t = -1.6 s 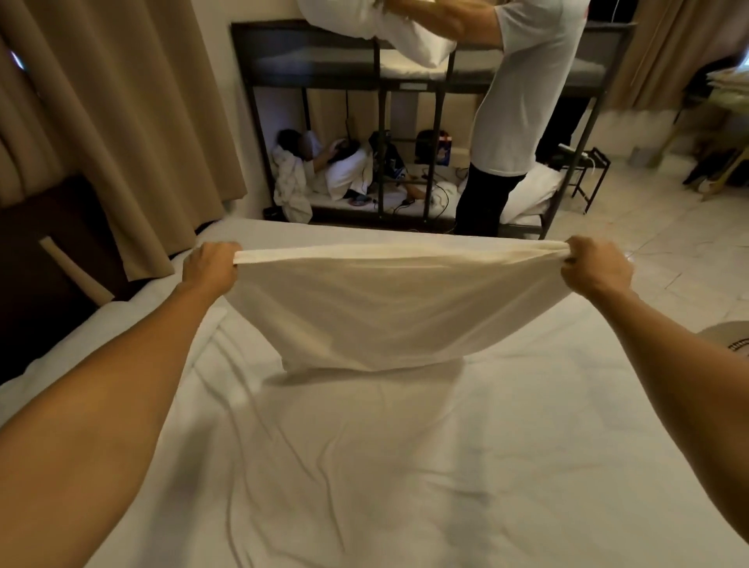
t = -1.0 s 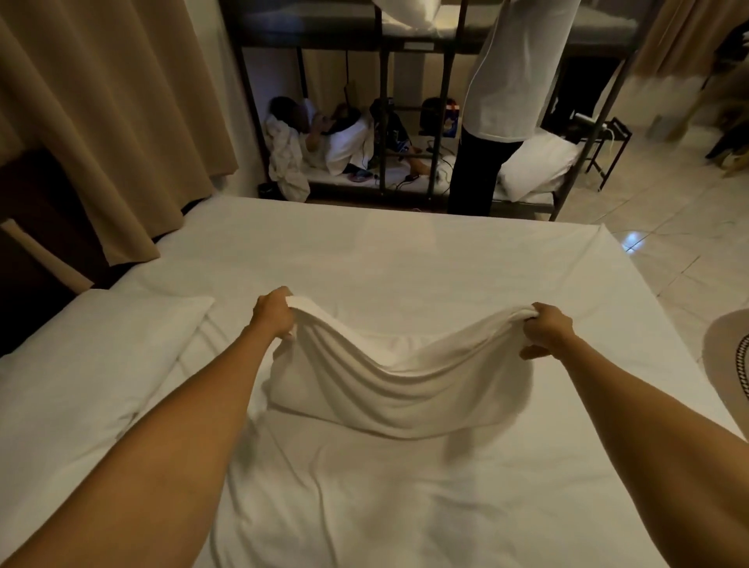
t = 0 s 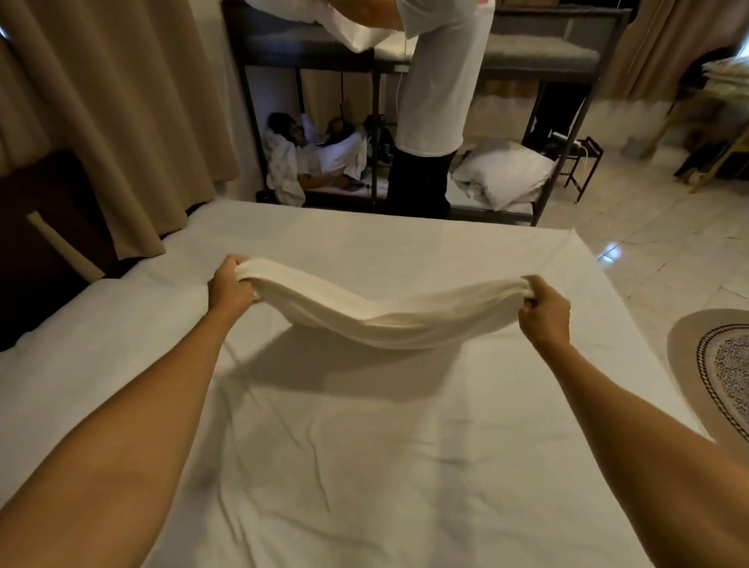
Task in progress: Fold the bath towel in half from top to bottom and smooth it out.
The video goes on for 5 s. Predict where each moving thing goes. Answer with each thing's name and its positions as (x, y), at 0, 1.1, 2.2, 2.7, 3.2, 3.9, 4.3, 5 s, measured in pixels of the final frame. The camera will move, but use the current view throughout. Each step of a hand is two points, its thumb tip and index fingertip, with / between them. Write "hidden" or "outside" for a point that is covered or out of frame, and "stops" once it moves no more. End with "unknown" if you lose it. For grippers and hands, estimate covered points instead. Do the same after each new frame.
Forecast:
white bath towel: (386, 322) (376, 423) (378, 378) (382, 347) (383, 352) (383, 352) (383, 352) (384, 368)
left hand: (249, 284)/(251, 268) (242, 525)/(258, 491) (262, 398)/(275, 383) (297, 300)/(303, 288) (333, 320)/(328, 307) (338, 332)/(330, 319) (341, 390)/(329, 375) (301, 398)/(316, 375)
right hand: (532, 307)/(519, 284) outside/(490, 525) (499, 416)/(483, 397) (482, 327)/(474, 307) (448, 337)/(454, 322) (443, 342)/(449, 333) (425, 398)/(436, 372) (474, 420)/(461, 390)

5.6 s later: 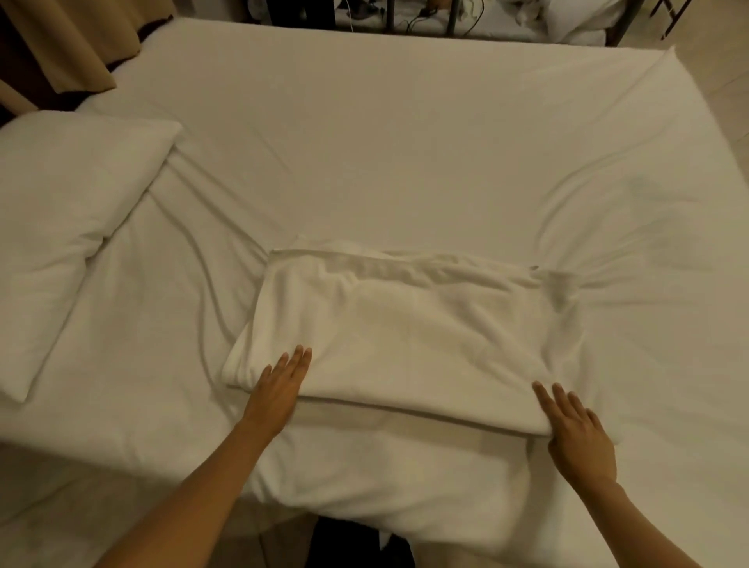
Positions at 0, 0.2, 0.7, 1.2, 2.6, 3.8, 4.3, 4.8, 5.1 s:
white bath towel: (419, 337) (422, 368) (422, 368) (422, 368) (457, 383) (388, 370) (334, 343) (333, 345) (324, 339)
left hand: (271, 396)/(301, 356) (268, 451)/(298, 400) (330, 433)/(316, 389) (421, 352)/(423, 316) (548, 330)/(562, 318) (367, 293)/(402, 295) (257, 265)/(293, 266) (253, 293)/(293, 287) (269, 289)/(299, 281)
right hand: (569, 444)/(545, 385) (571, 487)/(548, 424) (520, 470)/(543, 418) (560, 438)/(589, 414) (582, 440)/(607, 435) (404, 436)/(414, 413) (239, 419)/(268, 380) (221, 375)/(261, 372) (240, 360)/(274, 362)

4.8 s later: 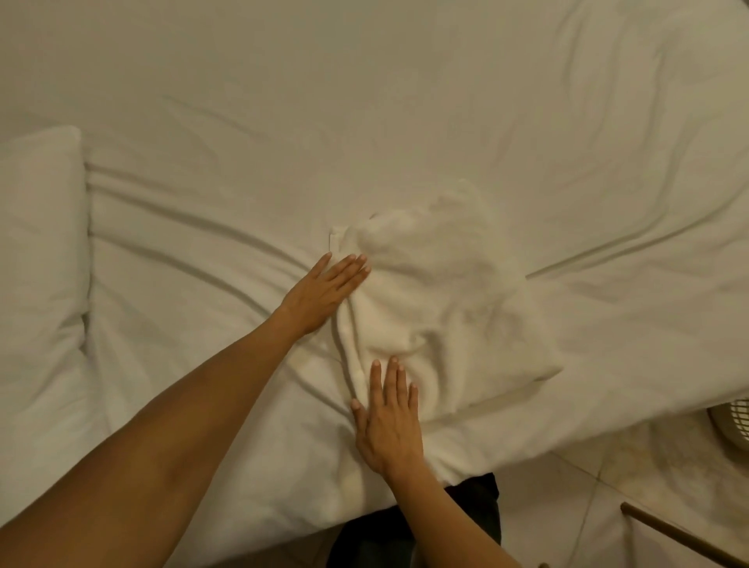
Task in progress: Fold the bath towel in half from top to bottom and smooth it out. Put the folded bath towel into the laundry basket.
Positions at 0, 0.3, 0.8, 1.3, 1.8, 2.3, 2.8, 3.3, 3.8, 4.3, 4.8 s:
white bath towel: (442, 305) (435, 303) (435, 303) (435, 303) (434, 303) (449, 297) (495, 250) outside outside outside outside
left hand: (321, 292)/(365, 265) (346, 279)/(370, 255) (445, 365)/(427, 324) (439, 433)/(406, 367) (389, 414)/(393, 373) (406, 378)/(397, 340) (404, 257)/(393, 250) (748, 117)/(701, 114) outside outside outside
right hand: (356, 393)/(380, 368) (389, 368)/(398, 351) (504, 354)/(496, 319) (524, 398)/(500, 339) (519, 369)/(497, 327) (529, 337)/(513, 312) (598, 226)/(586, 218) outside outside outside outside

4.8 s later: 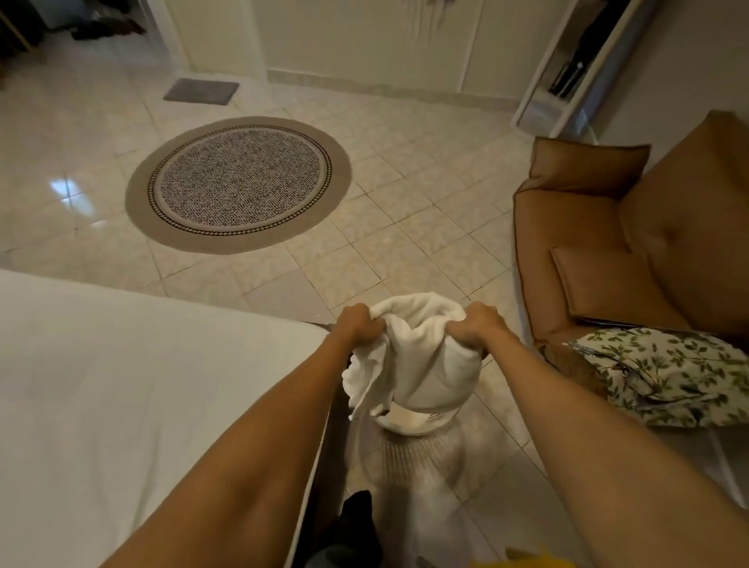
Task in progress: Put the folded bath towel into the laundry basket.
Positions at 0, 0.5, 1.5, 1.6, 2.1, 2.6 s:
white bath towel: (415, 354) (429, 335) (408, 369) (405, 372) (400, 377) (403, 389)
left hand: (381, 319)/(367, 322) (412, 323)/(413, 337) (401, 369)/(402, 372) (398, 371)/(397, 375) (393, 379)/(384, 380) (393, 401)/(383, 404)
right hand: (448, 328)/(461, 327) (452, 326)/(453, 328) (423, 374)/(428, 371) (421, 377)/(426, 375) (411, 381)/(418, 378) (415, 407)/(422, 407)

